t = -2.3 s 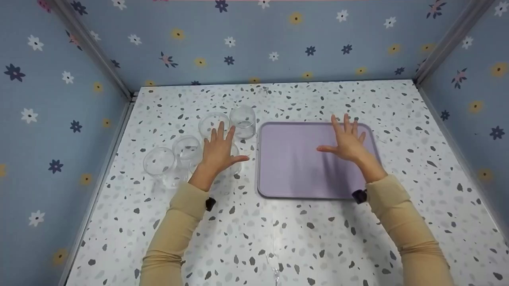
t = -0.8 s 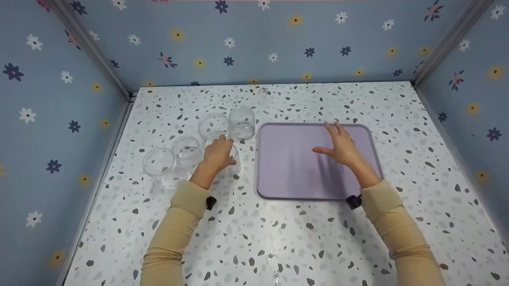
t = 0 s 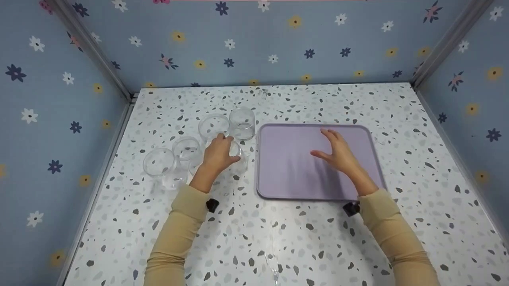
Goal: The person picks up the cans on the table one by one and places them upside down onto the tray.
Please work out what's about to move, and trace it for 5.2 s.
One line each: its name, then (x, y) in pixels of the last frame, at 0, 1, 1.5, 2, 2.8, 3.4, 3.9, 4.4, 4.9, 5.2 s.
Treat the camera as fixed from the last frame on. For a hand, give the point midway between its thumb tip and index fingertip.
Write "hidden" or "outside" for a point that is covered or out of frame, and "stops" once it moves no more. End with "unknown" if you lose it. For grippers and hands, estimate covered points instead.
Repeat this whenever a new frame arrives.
small clear plastic can: (235, 156) (254, 153) (266, 148) (276, 151) (280, 158) (281, 158) (286, 158) (289, 157) (298, 155) (306, 154)
left hand: (231, 145) (245, 141) (250, 140) (257, 141) (262, 149) (261, 149) (255, 151) (237, 149) (221, 150) (215, 153)
right hand: (311, 138) (304, 144) (298, 146) (295, 146) (292, 150) (291, 151) (295, 150) (299, 149) (306, 147) (310, 147)

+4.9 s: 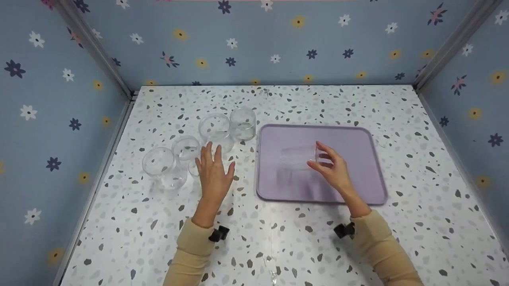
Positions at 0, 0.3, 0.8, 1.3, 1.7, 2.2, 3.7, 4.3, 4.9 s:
small clear plastic can: (299, 157) (307, 157) (321, 154) (334, 150) (343, 145) (349, 141) (361, 135) stops
left hand: (221, 151) (215, 153) (210, 153) stops
right hand: (307, 149) (311, 149) (318, 145) (331, 138) (340, 130) (347, 125) (356, 120) (355, 121) (350, 121)

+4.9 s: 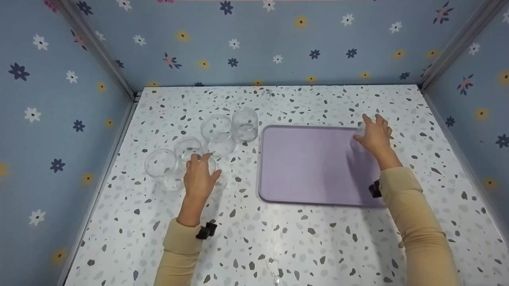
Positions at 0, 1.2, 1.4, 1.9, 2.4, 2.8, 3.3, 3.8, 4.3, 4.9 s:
slim clear plastic can: (209, 172) (237, 150) (243, 149) (255, 148) (266, 151) (273, 153) (280, 157) (283, 158) stops
left hand: (210, 158) (226, 141) (228, 140) (234, 139) (241, 142) (245, 143) (251, 146) stops
right hand: (353, 122) (335, 126) (330, 128) (317, 134) (306, 141) (300, 144) (296, 146) (296, 148) (294, 148) (299, 146)

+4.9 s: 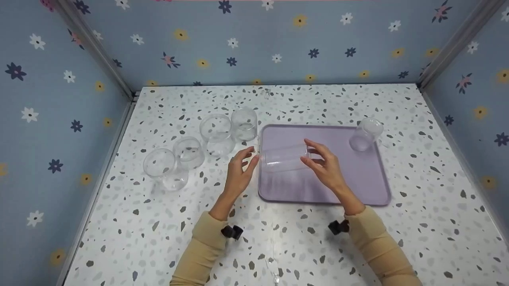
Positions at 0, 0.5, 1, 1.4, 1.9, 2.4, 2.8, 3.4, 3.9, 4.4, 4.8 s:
slim clear plastic can: (285, 157) (295, 154) (306, 147) (311, 141) (316, 135) (320, 131) stops
left hand: (251, 148) (240, 149) (230, 147) (222, 145) (213, 142) (205, 142) (194, 142) (180, 146) (172, 148) (168, 149) (167, 151)
right hand: (298, 146) (301, 139) (303, 131) (306, 124) (308, 119) stops

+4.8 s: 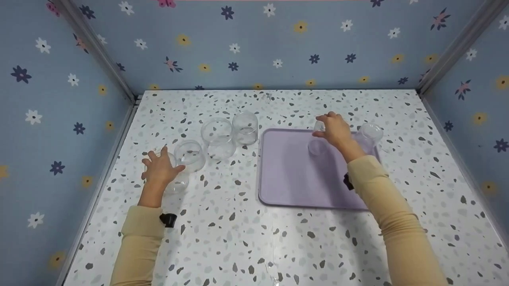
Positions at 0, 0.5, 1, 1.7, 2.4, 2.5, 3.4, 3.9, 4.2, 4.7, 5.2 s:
large clear plastic can: (167, 174) (167, 174) (170, 176) (182, 178) (199, 170) (203, 170) (228, 157) (243, 153) (255, 152) (264, 156) (269, 160)
left hand: (168, 154) (168, 155) (170, 159) (180, 160) (195, 157) (198, 156) (221, 145) (233, 141) (238, 139) (244, 140) (246, 144)
right hand: (309, 123) (309, 122) (309, 121) (313, 120) (309, 127) (308, 129) (298, 143) (292, 147) (287, 150) (284, 153) (282, 155)

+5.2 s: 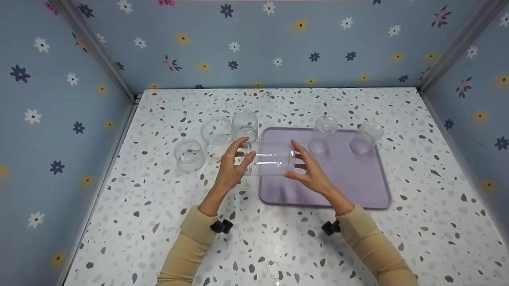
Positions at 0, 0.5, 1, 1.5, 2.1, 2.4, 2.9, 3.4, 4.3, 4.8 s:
large clear plastic can: (269, 159) (271, 160) (272, 161) (272, 158) (272, 150) (274, 146) (278, 141) (279, 140) (283, 136) (284, 135)
left hand: (246, 142) (247, 144) (247, 146) (245, 144) (240, 138) (236, 134) (231, 129) (229, 124) (227, 121) (224, 122)
right hand: (282, 154) (282, 154) (283, 152) (282, 148) (282, 140) (280, 135) (278, 129) (273, 125) (271, 121) (272, 121)

